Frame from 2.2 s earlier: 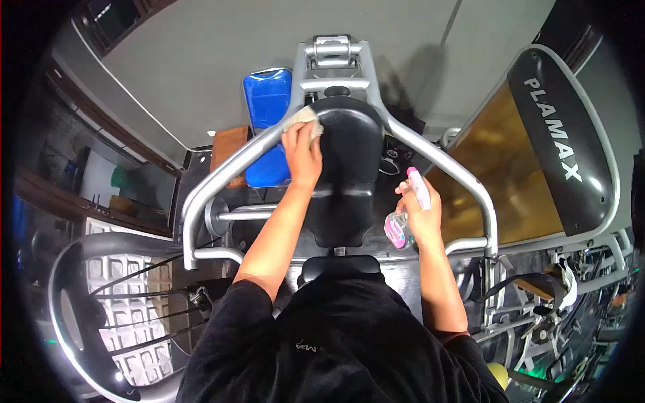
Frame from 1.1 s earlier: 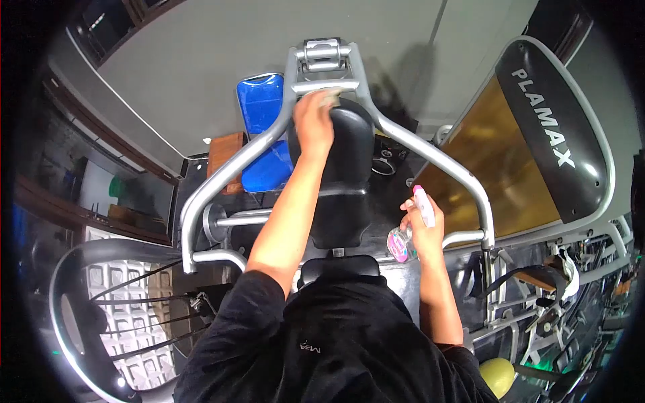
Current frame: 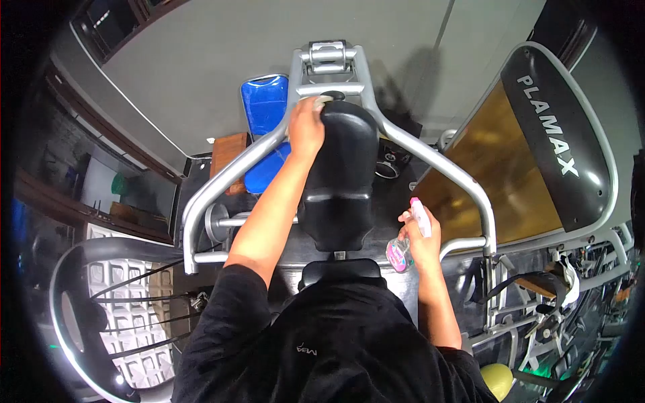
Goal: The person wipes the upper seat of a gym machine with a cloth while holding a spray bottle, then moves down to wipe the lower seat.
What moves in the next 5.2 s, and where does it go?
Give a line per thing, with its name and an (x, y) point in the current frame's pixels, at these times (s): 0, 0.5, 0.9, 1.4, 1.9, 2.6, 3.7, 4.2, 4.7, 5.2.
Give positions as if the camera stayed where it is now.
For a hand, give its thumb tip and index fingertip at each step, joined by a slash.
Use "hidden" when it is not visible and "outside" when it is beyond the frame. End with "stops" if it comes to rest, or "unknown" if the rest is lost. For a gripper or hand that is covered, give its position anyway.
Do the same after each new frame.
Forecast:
beige cleaning cloth: (319, 103) (332, 98) (286, 150) (313, 103) (289, 125) (327, 106) (332, 105) (295, 119) (297, 109) (344, 107)
clear spray bottle with pink nozzle: (407, 240) (406, 236) (413, 247) (406, 244) (381, 237) (411, 252) (410, 253) stops
left hand: (318, 106)/(318, 99) (317, 114)/(333, 99) (286, 146)/(287, 141) (321, 110)/(330, 99) (291, 144)/(292, 127) (336, 114)/(350, 100) (343, 110)/(350, 97) (294, 135)/(301, 114) (297, 114)/(301, 114) (340, 128)/(359, 114)
right hand: (406, 213)/(405, 211) (404, 211)/(403, 212) (414, 220)/(413, 218) (404, 219)/(403, 217) (374, 214)/(373, 212) (407, 227)/(406, 229) (404, 228)/(403, 230) (399, 230)/(398, 231) (404, 231)/(405, 234) (398, 227)/(400, 230)

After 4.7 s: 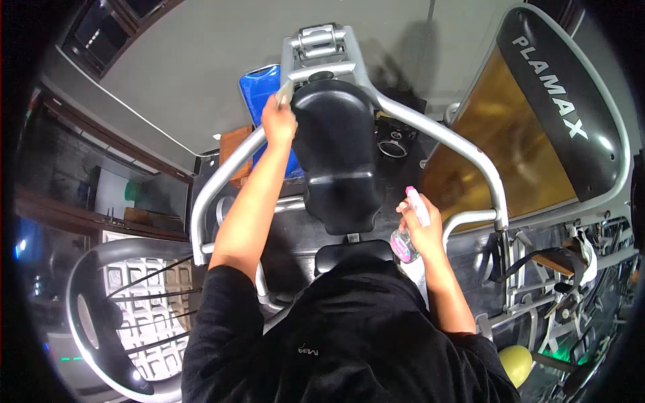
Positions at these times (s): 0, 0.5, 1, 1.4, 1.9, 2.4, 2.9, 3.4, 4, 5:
beige cleaning cloth: (285, 93) (329, 84) (286, 145) (323, 76) (298, 103) (286, 105) (332, 85) (286, 150) (360, 99) (374, 138)
clear spray bottle with pink nozzle: (408, 230) (405, 226) (402, 229) (412, 230) (407, 222) (417, 232) (413, 225) (408, 227) (416, 228) (421, 241)
left hand: (286, 97)/(290, 97) (328, 105)/(346, 90) (283, 136)/(279, 131) (328, 78)/(328, 72) (287, 131)/(304, 107) (287, 109)/(284, 102) (330, 106)/(351, 89) (281, 138)/(279, 130) (371, 130)/(378, 121) (380, 162)/(380, 159)
right hand: (401, 204)/(403, 207) (395, 200)/(398, 203) (391, 204)/(394, 206) (406, 205)/(406, 206) (401, 198)/(400, 199) (411, 208)/(412, 211) (406, 201)/(408, 204) (401, 203)/(402, 206) (407, 205)/(408, 209) (414, 220)/(416, 223)

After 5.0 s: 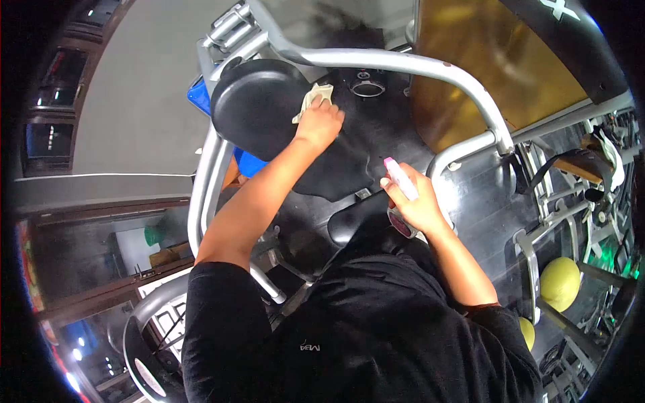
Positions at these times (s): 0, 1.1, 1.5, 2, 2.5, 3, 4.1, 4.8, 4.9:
beige cleaning cloth: (315, 99) (309, 91) (311, 81) (255, 62) (322, 106) (257, 83) (257, 84) (253, 97) (212, 85)
clear spray bottle with pink nozzle: (401, 204) (398, 204) (390, 199) (386, 202) (394, 197) (384, 199) stops
left hand: (333, 122)/(333, 117) (331, 112)/(329, 110) (316, 109)/(317, 107) (267, 81)/(282, 67) (320, 128)/(323, 118) (273, 103)/(257, 78) (270, 108)/(262, 92) (257, 119)/(251, 106) (222, 106)/(212, 92)
right hand: (384, 181)/(389, 183) (378, 186)/(386, 189) (369, 179)/(379, 183) (365, 180)/(372, 185) (375, 174)/(381, 178) (363, 178)/(368, 179) stops

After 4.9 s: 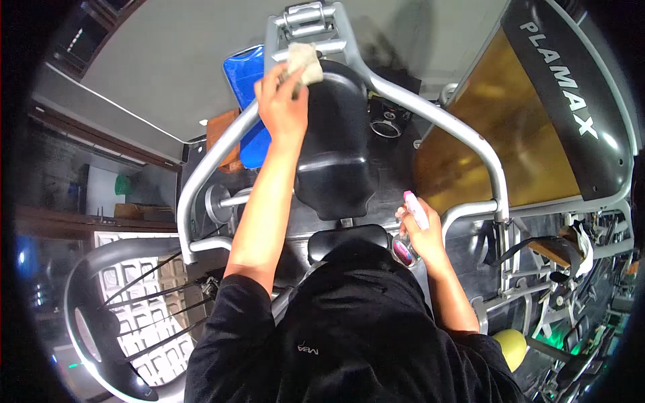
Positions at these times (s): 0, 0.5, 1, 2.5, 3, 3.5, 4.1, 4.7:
beige cleaning cloth: (303, 63) (348, 136) (325, 77) (311, 150) (292, 123) (288, 123) (298, 158) (267, 115)
clear spray bottle with pink nozzle: (408, 233) (408, 235) (408, 235) (386, 223) (372, 223) (376, 231) (374, 234) (366, 236)
left hand: (300, 88)/(302, 70) (340, 154)/(345, 145) (319, 98)/(321, 83) (308, 162)/(303, 155) (295, 141)/(288, 134) (293, 138)/(283, 134) (304, 167)/(295, 161) (271, 133)/(261, 121)
right hand: (399, 209)/(402, 212) (399, 212)/(402, 214) (398, 212)/(401, 214) (375, 198)/(377, 197) (361, 199)/(363, 196) (366, 206)/(367, 202) (363, 208)/(365, 205) (355, 210)/(357, 209)

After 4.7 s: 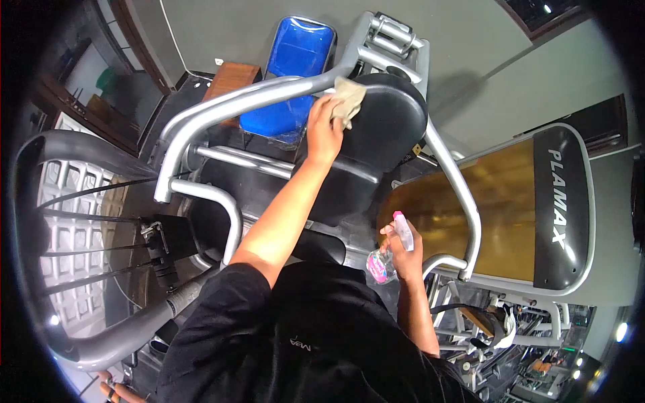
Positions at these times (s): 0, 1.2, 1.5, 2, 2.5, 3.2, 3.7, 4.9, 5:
beige cleaning cloth: (347, 100) (318, 137) (355, 76) (321, 136) (387, 72) (381, 66) (386, 87) (422, 89) (424, 110)
clear spray bottle with pink nozzle: (388, 253) (394, 259) (397, 259) (400, 259) (402, 259) (414, 265) (413, 260) (416, 267) (415, 265)
left hand: (337, 117)/(339, 101) (315, 137)/(313, 131) (350, 87)/(345, 78) (320, 132)/(315, 131) (377, 89)/(392, 73) (382, 83)/(385, 68) (366, 105)/(387, 88) (407, 112)/(422, 98) (409, 129)/(423, 118)
right hand: (389, 227)/(387, 226) (396, 236)/(396, 232) (400, 234)/(399, 230) (402, 238)/(403, 232) (407, 235)/(406, 231) (422, 244)/(420, 240) (420, 238)/(418, 236) (421, 246)/(419, 245) (419, 246)/(418, 244)

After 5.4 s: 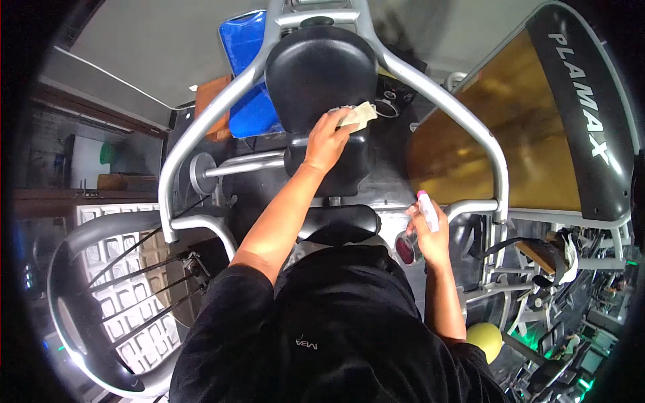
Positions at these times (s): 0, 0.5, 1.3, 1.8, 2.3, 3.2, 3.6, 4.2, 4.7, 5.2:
beige cleaning cloth: (358, 116) (309, 140) (299, 140) (325, 143) (314, 139) (363, 143) (315, 146) (361, 165) (303, 187) (316, 236)
clear spray bottle with pink nozzle: (415, 233) (417, 235) (402, 253) (394, 255) (389, 248) (390, 270) (400, 283) (385, 277) (365, 248) (348, 220)
left hand: (345, 135)/(356, 125) (319, 148)/(310, 140) (302, 149)/(297, 137) (324, 160)/(324, 145) (321, 142)/(309, 135) (362, 161)/(363, 146) (318, 160)/(314, 150) (358, 178)/(357, 168) (304, 187)/(296, 187) (309, 238)/(304, 233)
right hand: (413, 209)/(413, 211) (409, 215)/(410, 218) (389, 236)/(392, 235) (385, 235)/(388, 237) (379, 228)/(381, 231) (386, 252)/(389, 254) (391, 273)/(393, 271) (377, 272)/(381, 270) (362, 239)/(364, 241) (343, 205)/(345, 212)

